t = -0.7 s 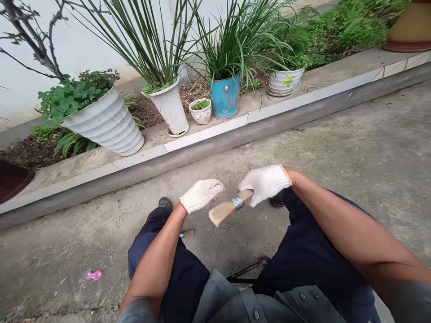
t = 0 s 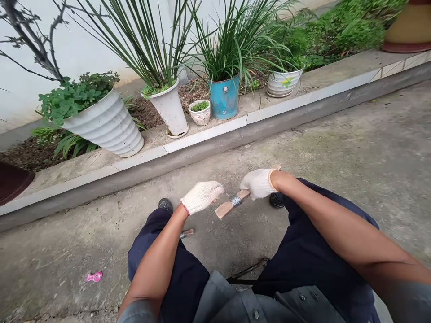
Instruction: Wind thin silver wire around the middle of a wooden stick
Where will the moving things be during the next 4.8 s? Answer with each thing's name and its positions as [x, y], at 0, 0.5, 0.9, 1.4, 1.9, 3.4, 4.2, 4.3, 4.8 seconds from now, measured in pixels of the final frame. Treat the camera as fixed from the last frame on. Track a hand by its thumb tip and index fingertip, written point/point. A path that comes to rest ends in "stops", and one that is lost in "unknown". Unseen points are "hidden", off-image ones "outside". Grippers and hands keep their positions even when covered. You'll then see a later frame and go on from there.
wooden stick with thick wire coil: [244, 195] [234, 165] [244, 170] [244, 211] [219, 173] [218, 175] [224, 178] [224, 178] [224, 143]
thin silver wire: [228, 195] [219, 174] [223, 180] [225, 213] [214, 194] [209, 174] [217, 179] [216, 176] [214, 159]
left hand: [221, 189]/[219, 198] [220, 184]/[219, 192] [222, 190]/[220, 198] [222, 207]/[220, 214] [218, 216]/[221, 221] [206, 173]/[205, 178] [210, 174]/[210, 180] [212, 175]/[209, 181] [214, 175]/[216, 181]
right hand: [250, 196]/[251, 193] [233, 174]/[238, 171] [244, 172]/[241, 171] [252, 219]/[250, 215] [224, 184]/[228, 177] [223, 179]/[224, 174] unknown

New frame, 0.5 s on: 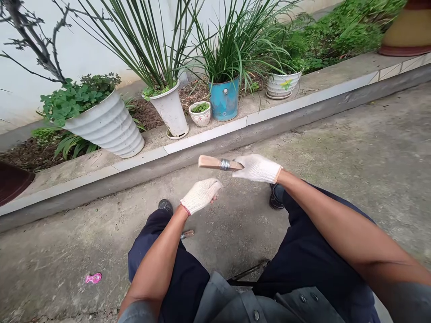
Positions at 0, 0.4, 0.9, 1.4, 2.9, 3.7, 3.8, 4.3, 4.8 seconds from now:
wooden stick with thick wire coil: [234, 166] [245, 171] [245, 212] [220, 174] [218, 176] [224, 179] [225, 179] [225, 144] [229, 183]
thin silver wire: [220, 175] [223, 181] [226, 213] [214, 194] [209, 175] [217, 180] [217, 177] [215, 160] [217, 179]
left hand: [220, 185]/[220, 193] [222, 190]/[220, 199] [223, 208]/[221, 215] [218, 217]/[221, 221] [207, 174]/[206, 178] [211, 175]/[211, 181] [212, 176]/[210, 182] [215, 175]/[216, 181] [211, 177]/[210, 183]
right hand: [233, 175]/[238, 172] [244, 173]/[241, 172] [252, 220]/[250, 216] [225, 185]/[228, 178] [223, 180]/[224, 175] unknown

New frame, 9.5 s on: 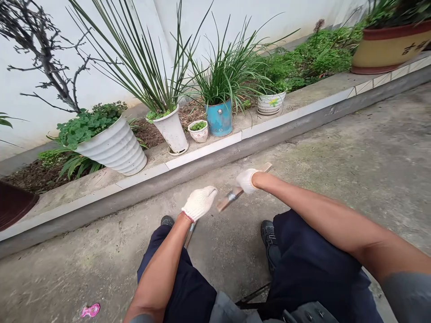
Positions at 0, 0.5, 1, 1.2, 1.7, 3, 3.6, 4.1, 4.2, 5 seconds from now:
wooden stick with thick wire coil: [242, 188] [223, 166] [243, 188] [233, 205] [228, 164] [243, 172] [223, 174] [244, 178] [241, 195] [233, 194]
thin silver wire: [223, 193] [216, 179] [222, 193] [220, 199] [218, 178] [222, 186] [216, 184] [223, 189] [224, 196] [222, 184]
left hand: [215, 192]/[216, 194] [215, 192]/[217, 197] [215, 192]/[217, 195] [214, 192]/[215, 196] [215, 194]/[216, 201] [217, 195]/[218, 201] [215, 194]/[216, 200] [216, 195]/[218, 199] [216, 195]/[218, 198] [219, 196]/[220, 203]
right hand: [247, 194]/[244, 190] [224, 177]/[228, 174] [248, 192]/[245, 191] [246, 207]/[243, 204] [229, 172]/[232, 169] [244, 181]/[242, 178] [226, 186]/[230, 181] [245, 187]/[242, 184] [249, 199]/[246, 196] unknown

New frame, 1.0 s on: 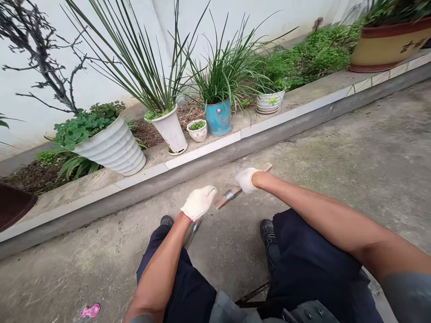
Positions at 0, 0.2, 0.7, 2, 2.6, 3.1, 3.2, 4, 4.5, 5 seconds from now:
wooden stick with thick wire coil: [242, 188] [232, 204] [227, 163] [242, 171] [222, 173] [243, 178] [240, 194] [232, 194] [226, 193] [240, 166]
thin silver wire: [222, 192] [219, 199] [217, 177] [221, 185] [215, 183] [222, 188] [223, 196] [222, 183] stops
left hand: [214, 191]/[216, 194] [213, 191]/[214, 196] [214, 193]/[215, 200] [216, 194]/[217, 200] [214, 193]/[215, 199] [216, 194]/[217, 198] [215, 194]/[217, 198] [219, 196]/[220, 202] unknown
right hand: [247, 192]/[244, 190] [246, 206]/[243, 203] [228, 171]/[231, 168] [243, 180]/[241, 178] [225, 185]/[230, 181] [244, 187]/[241, 184] [249, 198]/[245, 195] unknown

